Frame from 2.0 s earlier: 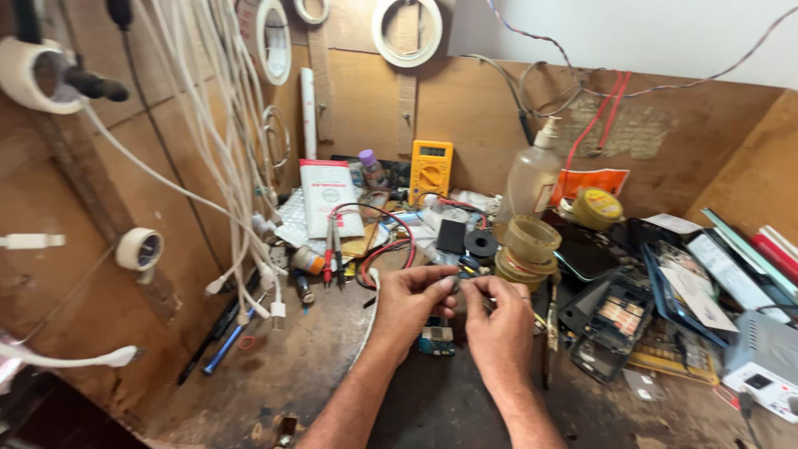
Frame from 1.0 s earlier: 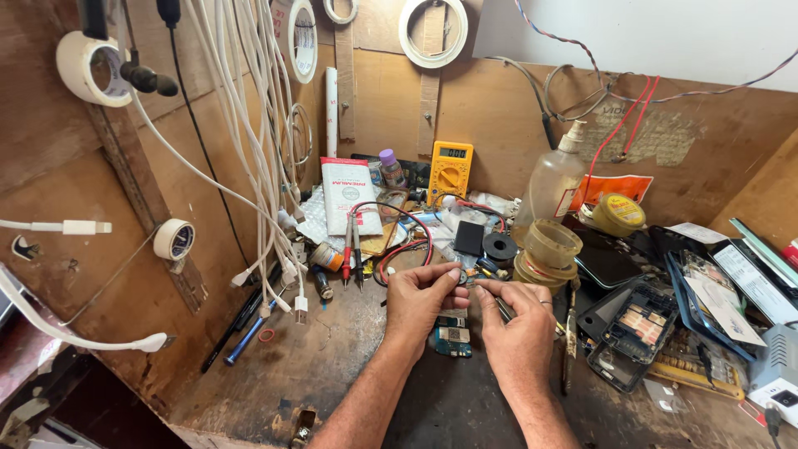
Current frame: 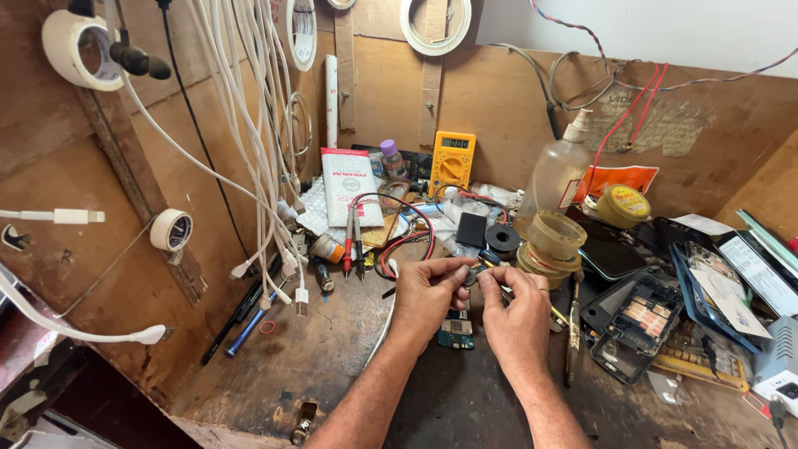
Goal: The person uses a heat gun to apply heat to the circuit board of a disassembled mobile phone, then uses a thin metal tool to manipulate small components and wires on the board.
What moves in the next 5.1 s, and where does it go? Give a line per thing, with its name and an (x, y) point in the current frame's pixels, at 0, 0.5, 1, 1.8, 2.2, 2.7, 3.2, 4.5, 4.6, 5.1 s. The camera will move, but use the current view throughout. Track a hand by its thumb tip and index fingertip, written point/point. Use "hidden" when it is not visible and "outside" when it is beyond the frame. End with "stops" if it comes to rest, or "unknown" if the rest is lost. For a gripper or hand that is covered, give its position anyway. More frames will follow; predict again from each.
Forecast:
small oval phone speaker: (471, 274) (463, 269) hidden hidden hidden hidden hidden (454, 315) stops
blue phone circuit board: (456, 327) (456, 327) (456, 327) (453, 302) (466, 283) (468, 257) stops
metal tweezers: (504, 289) (501, 293) hidden hidden hidden hidden (502, 285) hidden hidden (547, 318)
left hand: (465, 270)/(475, 261) (456, 261)/(463, 253) (424, 260)/(423, 254) (425, 261)/(429, 256) (418, 250)/(423, 243) (438, 259)/(441, 246) (452, 303)/(455, 289) (454, 320)/(453, 308) (456, 318)/(453, 305) (462, 308)/(460, 301)
right hand: (483, 276)/(488, 279) (482, 278)/(486, 281) (474, 293)/(479, 291) (457, 294)/(484, 282) (477, 269)/(500, 256) (487, 246)/(499, 231) (500, 297)/(501, 292) (490, 302)/(494, 300) stops

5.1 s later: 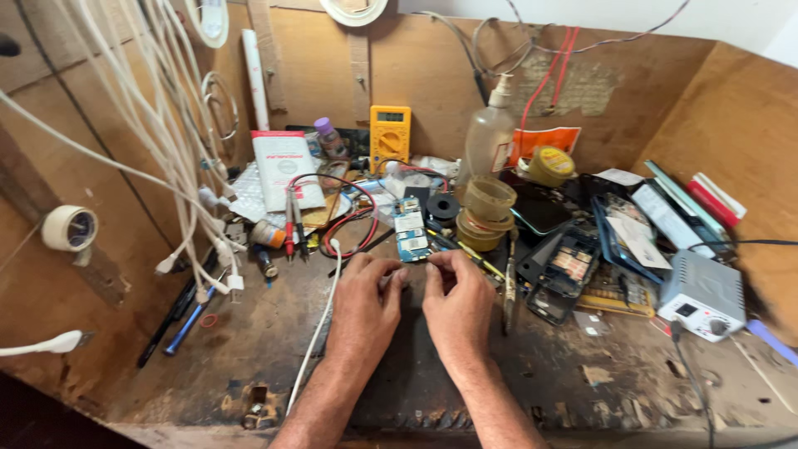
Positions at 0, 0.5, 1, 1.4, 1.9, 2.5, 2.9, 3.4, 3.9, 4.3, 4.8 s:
metal tweezers: (433, 264) (439, 261) (433, 256) (445, 264) (459, 273) (476, 285) stops
yellow and black screwdriver: (443, 241) (443, 241) (443, 241) (443, 241) (443, 241) (443, 241) (452, 247) (464, 254) (532, 213) (564, 219) (513, 204)
left hand: (399, 275)/(398, 269) (405, 278)/(403, 269) (383, 279)/(393, 259) (381, 281)/(389, 259) (383, 275)/(387, 259) (383, 276)/(388, 260) (383, 279)/(388, 255) (386, 288)/(387, 257) (489, 210)/(456, 155) (508, 210)/(475, 144) (502, 223)/(474, 165)
right hand: (431, 264)/(433, 261) (434, 264)/(437, 256) (431, 265)/(434, 260) (411, 284)/(412, 276) (425, 271)/(427, 268) (457, 249)/(465, 243) (472, 261)/(486, 250) (475, 274)/(468, 267) (549, 235)/(522, 231) (581, 238)/(566, 248) (512, 206)/(514, 194)

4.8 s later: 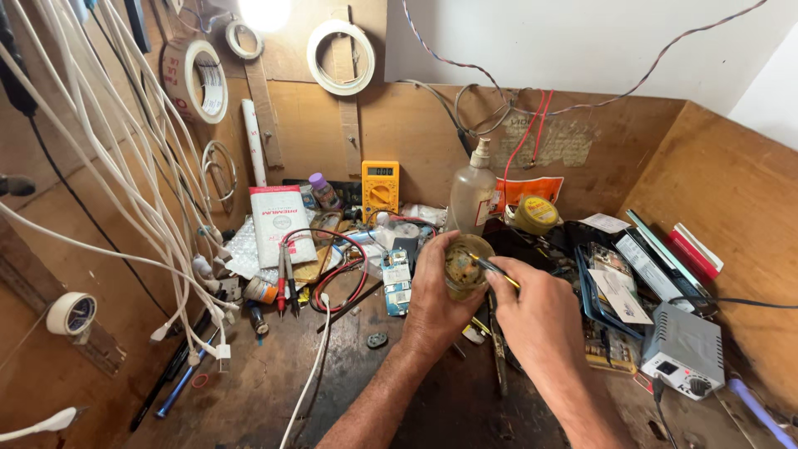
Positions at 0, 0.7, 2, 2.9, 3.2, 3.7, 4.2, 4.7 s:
yellow and black screwdriver: (493, 268) (471, 275) (494, 296) (475, 297) (472, 288) (471, 290) (481, 300) (503, 301)
translucent yellowish flux jar: (465, 264) (466, 268) (466, 269) (466, 272) (468, 268) (467, 271) (471, 278) (473, 280)
left hand: (484, 284)/(455, 230) (482, 290)/(450, 234) (475, 289)/(453, 239) (469, 300)/(452, 240) (479, 301)/(455, 243) (477, 303)/(453, 246) (482, 314)/(464, 255) (481, 313)/(466, 255)
right hand: (490, 271)/(494, 257) (472, 283)/(475, 271) (499, 302)/(496, 288) (476, 300)/(475, 287) (476, 298)/(475, 286) (474, 300)/(472, 284) (483, 307)/(479, 292) (502, 303)/(497, 287)

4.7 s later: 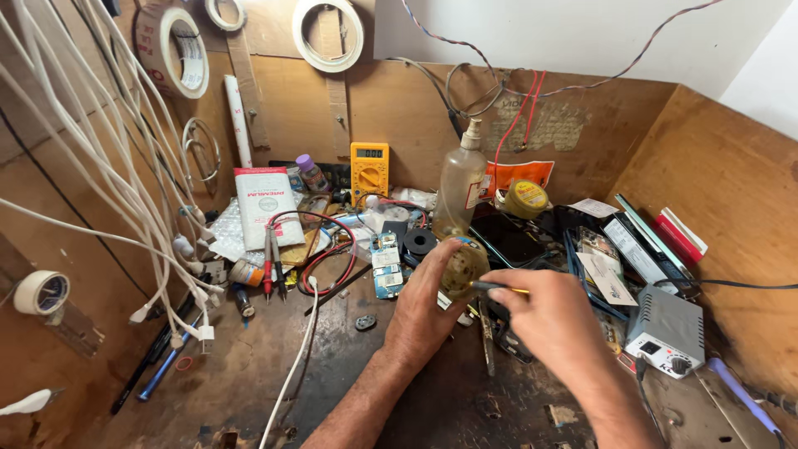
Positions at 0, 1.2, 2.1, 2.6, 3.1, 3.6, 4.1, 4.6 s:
yellow and black screwdriver: (491, 287) (549, 274) (427, 338) (421, 331) (409, 335) stops
translucent yellowish flux jar: (461, 267) (473, 239) (467, 242) stops
left hand: (470, 300)/(455, 241) (487, 255)/(457, 220) (364, 322)/(350, 317) (364, 309)/(360, 309) stops
right hand: (491, 289)/(486, 274) (562, 287)/(553, 276) (420, 338)/(423, 326) (415, 332)/(420, 318) (407, 337)/(409, 320) (404, 345)/(403, 327) stops

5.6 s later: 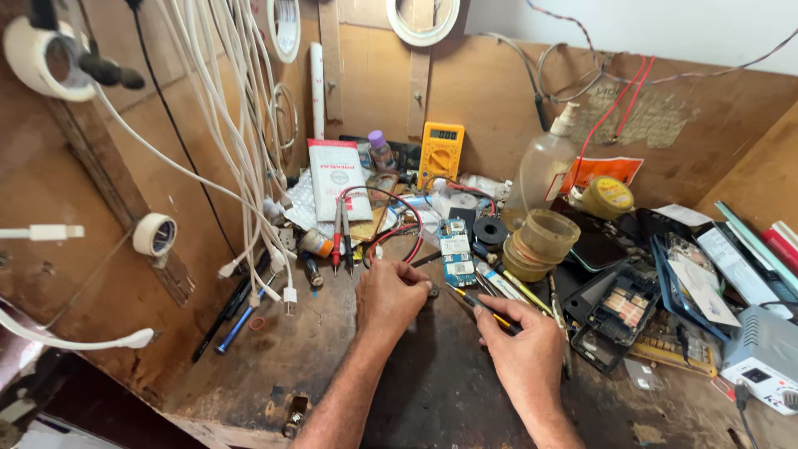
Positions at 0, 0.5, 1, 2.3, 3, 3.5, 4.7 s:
yellow and black screwdriver: (484, 309) (476, 314) (472, 317) (480, 318) (477, 318) (481, 317) (518, 350)
left hand: (426, 284)/(421, 280) (428, 286)/(421, 282) (428, 287)/(422, 283) (426, 285)/(422, 282) (428, 287)/(422, 284) (427, 287)/(423, 284) (508, 298)/(503, 292)
right hand: (480, 309)/(481, 297) (476, 316)/(479, 301) (474, 327)/(470, 309) (477, 320)/(480, 305) (474, 323)/(477, 306) (477, 323)/(482, 308) (554, 326)/(566, 310)

